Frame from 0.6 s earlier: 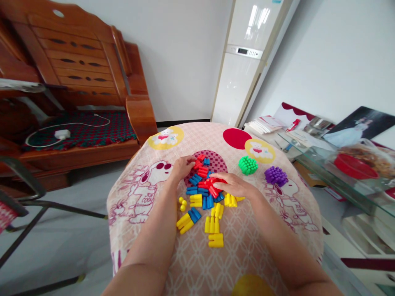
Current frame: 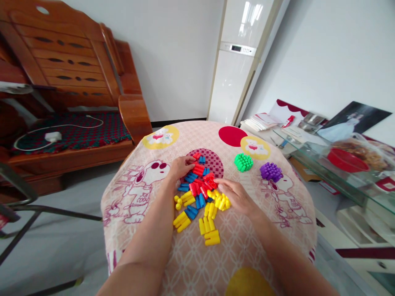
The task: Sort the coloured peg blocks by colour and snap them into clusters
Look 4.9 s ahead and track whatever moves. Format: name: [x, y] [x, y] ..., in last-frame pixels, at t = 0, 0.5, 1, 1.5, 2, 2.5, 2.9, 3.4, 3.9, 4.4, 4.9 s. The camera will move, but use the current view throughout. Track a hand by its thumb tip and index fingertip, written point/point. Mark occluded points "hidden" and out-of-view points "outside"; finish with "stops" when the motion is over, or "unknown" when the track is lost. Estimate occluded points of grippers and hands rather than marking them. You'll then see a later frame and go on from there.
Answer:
red peg block: [210, 178] [218, 176] [249, 179] [252, 177] [285, 184] [290, 197] stops
red peg block: hidden hidden hidden hidden [199, 168] [198, 160] [233, 180] [241, 184] [243, 187] [246, 188] [249, 190]
red peg block: hidden hidden hidden hidden hidden hidden hidden hidden [213, 174] [236, 185] [238, 191]
left hand: [193, 165]/[195, 161] [193, 166]/[196, 164] [194, 166]/[195, 163] [195, 167]/[196, 162] [196, 167]/[195, 163] [199, 162]/[198, 156] [229, 179]/[231, 174] [200, 164]/[202, 160] [212, 172]/[213, 172] [230, 183]/[234, 182] [228, 180]/[234, 176]
right hand: [218, 186]/[212, 180] [218, 180]/[217, 179] [255, 180]/[249, 180] [252, 179]/[248, 174] [280, 183]/[278, 176] [262, 181]/[262, 174] [239, 188]/[239, 174] [240, 185]/[239, 186] [241, 186]/[240, 182] [243, 188]/[237, 178] [244, 188]/[237, 186]

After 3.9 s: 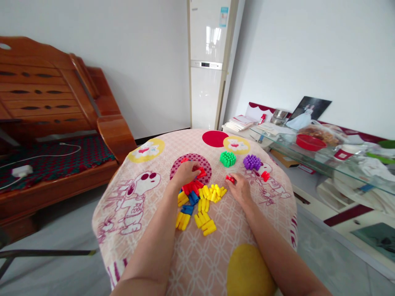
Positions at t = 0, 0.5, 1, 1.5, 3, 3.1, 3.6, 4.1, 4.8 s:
red peg block: [201, 172] [221, 176] [223, 181] [223, 180] [263, 175] [263, 175] [262, 174] [262, 174] hidden
red peg block: hidden hidden hidden hidden [200, 180] [201, 178] [209, 174] [212, 173] [204, 166]
blue peg block: hidden hidden hidden hidden hidden [204, 183] [217, 178] [221, 178] [223, 176]
left hand: [200, 172]/[202, 172] [217, 178]/[221, 176] [215, 174]/[220, 170] [196, 177]/[198, 177] [203, 177]/[202, 175] [203, 174]/[201, 172] [211, 170]/[208, 168] [213, 169]/[211, 173] [206, 159]/[204, 166]
right hand: [228, 179]/[228, 177] [229, 179]/[223, 172] [230, 179]/[224, 179] [225, 181]/[224, 178] [263, 174]/[264, 174] [261, 173]/[261, 173] [220, 184]/[220, 174] [222, 183]/[221, 184] [224, 180]/[226, 189]

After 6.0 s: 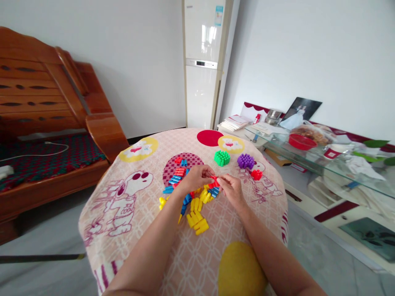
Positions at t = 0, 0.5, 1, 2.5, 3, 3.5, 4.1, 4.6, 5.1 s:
red peg block: [228, 177] [228, 177] [228, 177] [228, 177] [228, 177] [228, 177] [228, 177] [229, 177] [259, 176]
red peg block: [215, 181] [218, 182] [254, 172] hidden hidden hidden hidden hidden hidden
red peg block: hidden hidden hidden [194, 171] [214, 177] [250, 173] [251, 174] hidden hidden
yellow peg block: hidden hidden hidden [174, 200] [152, 208] stops
left hand: [215, 182]/[214, 177] [218, 181]/[219, 176] [198, 165]/[197, 163] [193, 174]/[191, 171] [212, 180]/[211, 176] [199, 171]/[198, 170] [195, 169]/[193, 168] stops
right hand: [218, 179]/[216, 183] [221, 184]/[221, 184] [255, 174]/[255, 175] [220, 180]/[219, 185] [220, 180]/[218, 181] [251, 174]/[251, 177] [231, 177]/[233, 178] [234, 178]/[233, 176] [264, 177]/[262, 173]

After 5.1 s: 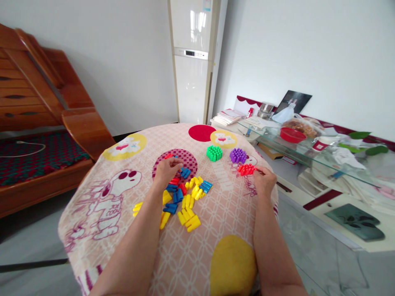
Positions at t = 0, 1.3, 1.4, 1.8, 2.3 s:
red peg block: hidden [185, 165] [195, 170] [206, 180] [242, 157]
left hand: [183, 165]/[183, 164] [181, 168]/[186, 162] [191, 170]/[196, 164] [204, 179]/[211, 170] [198, 168]/[199, 163]
right hand: [256, 171]/[254, 167] [228, 171]/[225, 171] [221, 172]/[218, 172] [210, 177]/[207, 178] [248, 157]/[245, 157]

